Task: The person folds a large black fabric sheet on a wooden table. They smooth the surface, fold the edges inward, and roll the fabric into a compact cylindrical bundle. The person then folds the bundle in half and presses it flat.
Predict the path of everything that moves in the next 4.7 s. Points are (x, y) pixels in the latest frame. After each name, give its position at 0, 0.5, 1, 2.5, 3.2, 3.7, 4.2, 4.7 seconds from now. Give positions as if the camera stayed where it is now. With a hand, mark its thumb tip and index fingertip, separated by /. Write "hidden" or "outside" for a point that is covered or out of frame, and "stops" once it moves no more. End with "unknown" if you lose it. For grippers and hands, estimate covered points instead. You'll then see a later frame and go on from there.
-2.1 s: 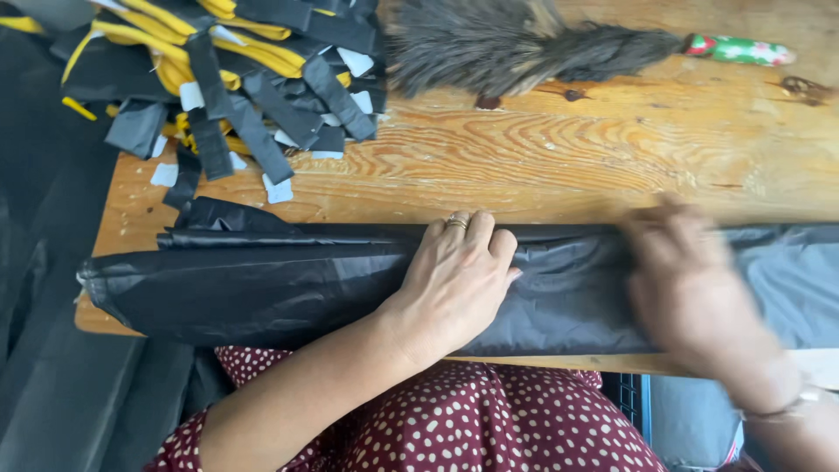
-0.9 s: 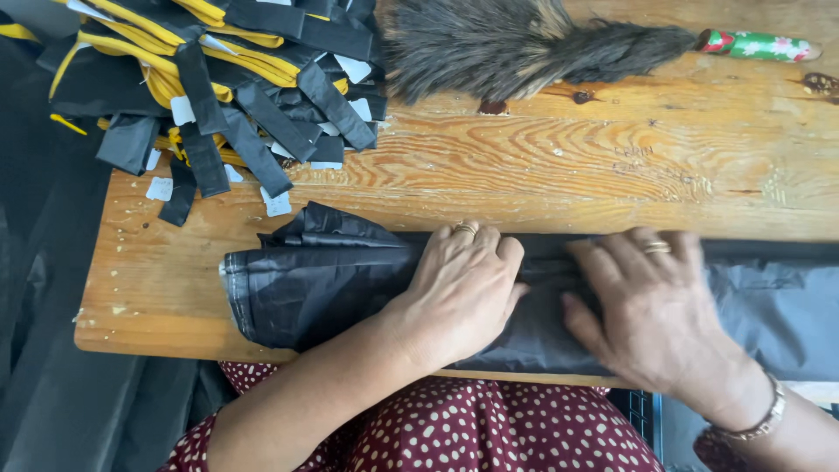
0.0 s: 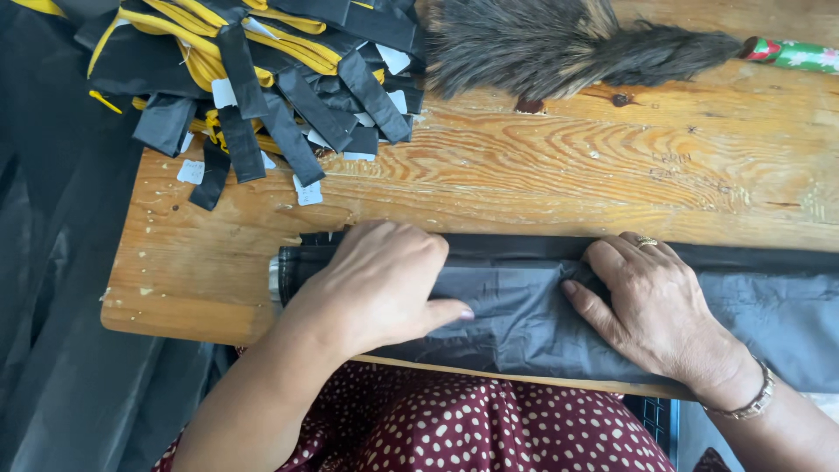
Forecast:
large black fabric sheet: (570, 312) (578, 315) (553, 327) (587, 309) (594, 276) (596, 279) (614, 281) (633, 277)
left hand: (469, 318)/(421, 281) (482, 328)/(459, 278) (440, 328)/(435, 288) (446, 313)/(434, 302) (465, 250)/(440, 229) (482, 232)/(461, 218) (517, 237)/(504, 216) (515, 217)/(506, 196)
right hand: (568, 288)/(604, 285) (504, 320)/(516, 276) (477, 328)/(503, 296) (502, 323)/(466, 320) (498, 254)/(543, 256) (537, 239)/(585, 236) (596, 244)/(636, 217) (579, 271)/(575, 193)

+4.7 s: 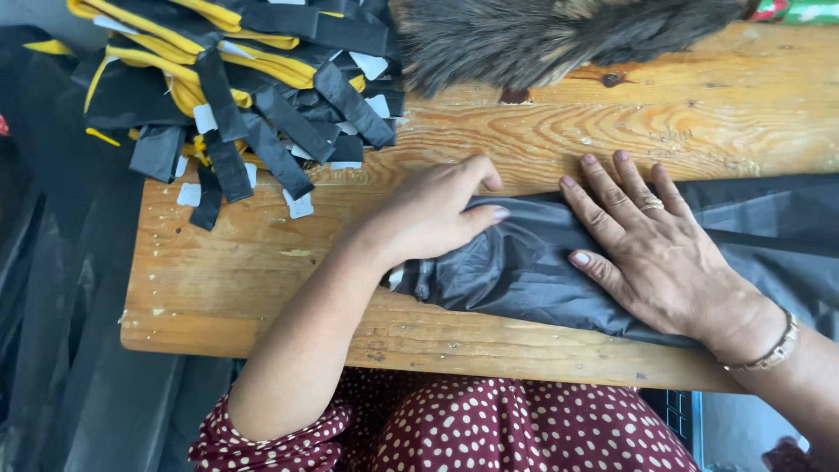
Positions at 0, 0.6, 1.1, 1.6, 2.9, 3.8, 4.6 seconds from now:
large black fabric sheet: (629, 265) (626, 254) (625, 255) (622, 260) (610, 273) (595, 279) (605, 285)
left hand: (503, 212)/(494, 190) (654, 342)/(621, 238) (576, 279)/(542, 191) (540, 265)/(511, 190) (557, 264)/(518, 219) (543, 250)/(546, 222) (540, 273)/(575, 230)
right hand: (573, 262)/(564, 182) (590, 252)/(573, 176) (570, 257)/(567, 178) (557, 262)/(573, 193) (508, 240)/(507, 233) (484, 247)/(516, 233) (383, 144)/(405, 182)

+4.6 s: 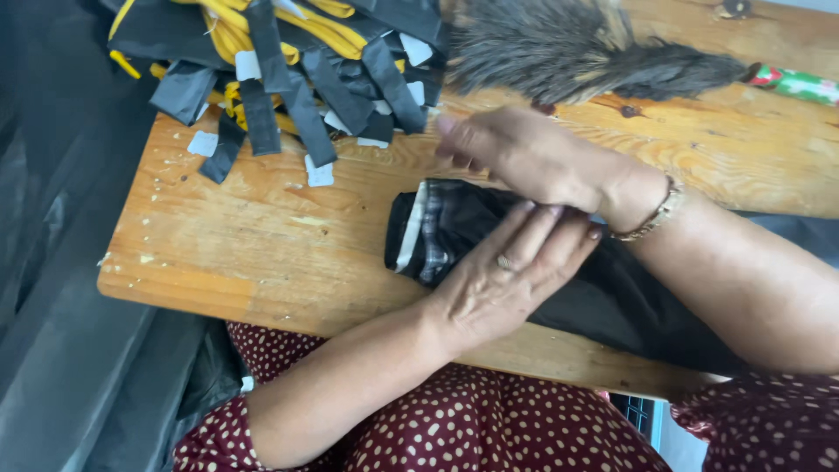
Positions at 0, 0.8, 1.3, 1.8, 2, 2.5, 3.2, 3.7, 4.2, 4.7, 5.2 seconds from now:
large black fabric sheet: (623, 286) (702, 274) (745, 290) (740, 292) (728, 298) (712, 322) (715, 305) (716, 296) (696, 287) (645, 312) (636, 288)
left hand: (556, 271)/(596, 235) (547, 244)/(519, 216) (675, 247)/(675, 221) (684, 257)/(699, 256) (675, 271)/(676, 288) (665, 312)/(639, 315) (659, 275)/(637, 196) (663, 248)/(657, 208) (642, 247)/(612, 220) (611, 285)/(589, 259) (562, 263)/(549, 248)
right hand: (440, 120)/(440, 166) (657, 297)/(671, 249) (643, 312)/(676, 288) (719, 355)/(714, 328) (729, 349)/(739, 350) (716, 321)/(716, 312) (712, 282)/(737, 270) (720, 271)/(733, 259) (712, 308)/(732, 263) (637, 312)/(646, 275) (746, 299)/(748, 289)

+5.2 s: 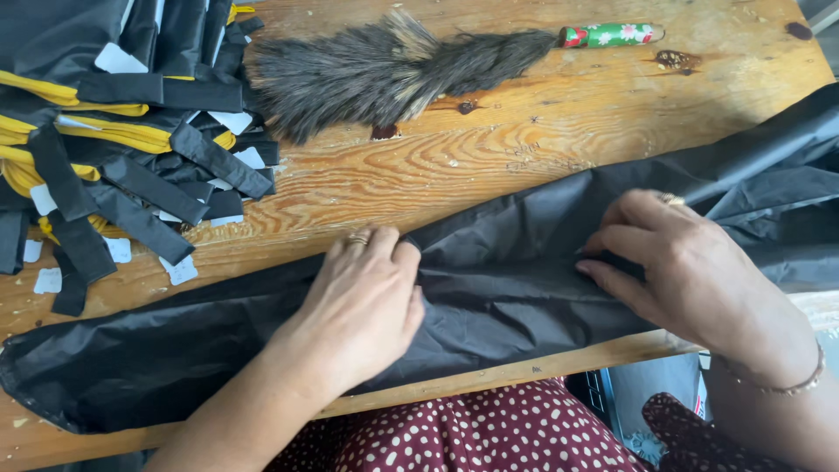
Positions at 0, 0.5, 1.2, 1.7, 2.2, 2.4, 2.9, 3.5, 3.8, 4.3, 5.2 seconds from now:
large black fabric sheet: (492, 286) (500, 289) (490, 292) (487, 294) (485, 294) (486, 296) (502, 299) (505, 296) (495, 315) (468, 307) (445, 304)
left hand: (420, 285)/(410, 270) (426, 297)/(400, 267) (477, 286)/(447, 264) (471, 267)/(477, 243) (524, 274)/(491, 234) (522, 264)/(502, 226) (511, 242)/(521, 250) (560, 287)/(497, 297) (577, 257)/(484, 313) (493, 279)/(462, 271) (455, 263)/(408, 253)
right hand: (583, 267)/(585, 255) (612, 295)/(640, 277) (547, 290)/(519, 272) (513, 279)/(506, 283) (508, 361)/(526, 292) (522, 370)/(532, 281) (553, 333)/(549, 297) (581, 324)/(575, 323) (561, 304)/(567, 276) (532, 281)/(582, 255) (542, 277)/(585, 262)

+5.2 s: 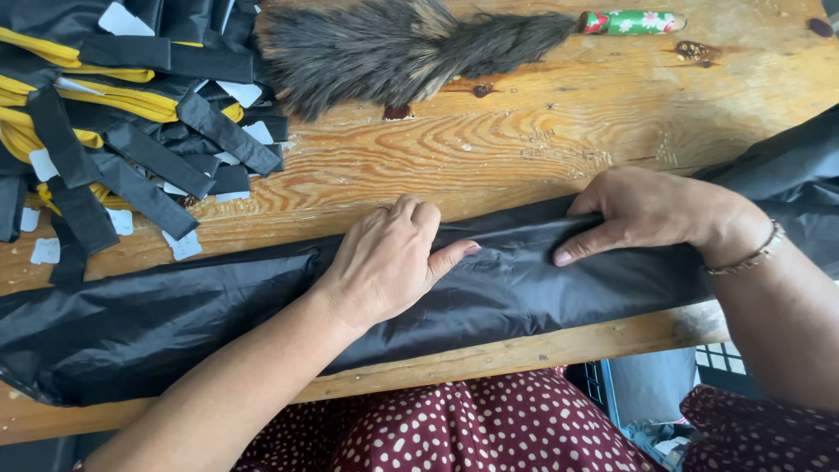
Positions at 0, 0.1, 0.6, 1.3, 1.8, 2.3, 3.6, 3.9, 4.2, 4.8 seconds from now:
large black fabric sheet: (459, 288) (459, 291) (443, 292) (438, 307) (417, 297) (415, 301) (401, 302) (398, 294) (388, 300) (393, 296)
left hand: (472, 248)/(423, 235) (471, 245)/(421, 232) (515, 253)/(474, 231) (487, 271)/(435, 241) (501, 256)/(452, 222) (504, 265)/(448, 240) (493, 209)/(474, 218) (490, 196)/(480, 210) (495, 211)/(488, 222) (479, 196)/(482, 203)
right hand: (558, 265)/(601, 251) (585, 280)/(594, 256) (561, 262)/(599, 245) (580, 293)/(595, 274) (528, 265)/(553, 250) (617, 305)/(636, 276) (527, 230)/(543, 147) (565, 178)/(589, 106) (450, 277)/(459, 180) (551, 169)/(589, 92)

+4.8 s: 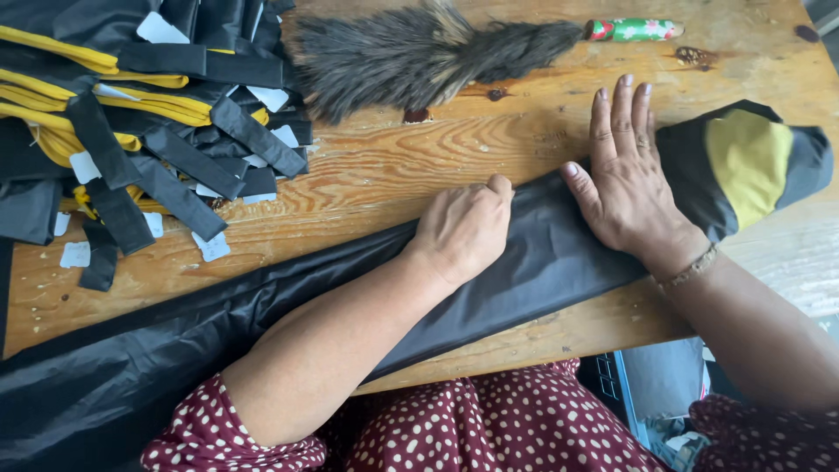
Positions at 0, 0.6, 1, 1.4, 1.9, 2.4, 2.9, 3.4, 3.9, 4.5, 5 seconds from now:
large black fabric sheet: (413, 294) (461, 258) (449, 258) (456, 253) (447, 254) (443, 256) (457, 246) (460, 250) (475, 249) (460, 252) (460, 248)
left hand: (494, 196)/(496, 203) (575, 169)/(574, 148) (507, 210)/(471, 198) (501, 193)/(475, 187) (499, 182)/(480, 186) (460, 216)/(422, 218) (469, 199)/(436, 204) (466, 194)/(433, 192) (455, 240)/(402, 231) (421, 273)/(369, 238) (409, 244)/(377, 222)
right hand: (565, 168)/(599, 95) (612, 143)/(595, 101) (551, 172)/(542, 162) (534, 185)/(545, 167) (527, 171)/(542, 173) (523, 167)/(550, 177) (516, 184)/(553, 179) (537, 177)/(562, 185) (541, 200)/(578, 187) (535, 194)/(576, 186) (533, 189)/(576, 186)

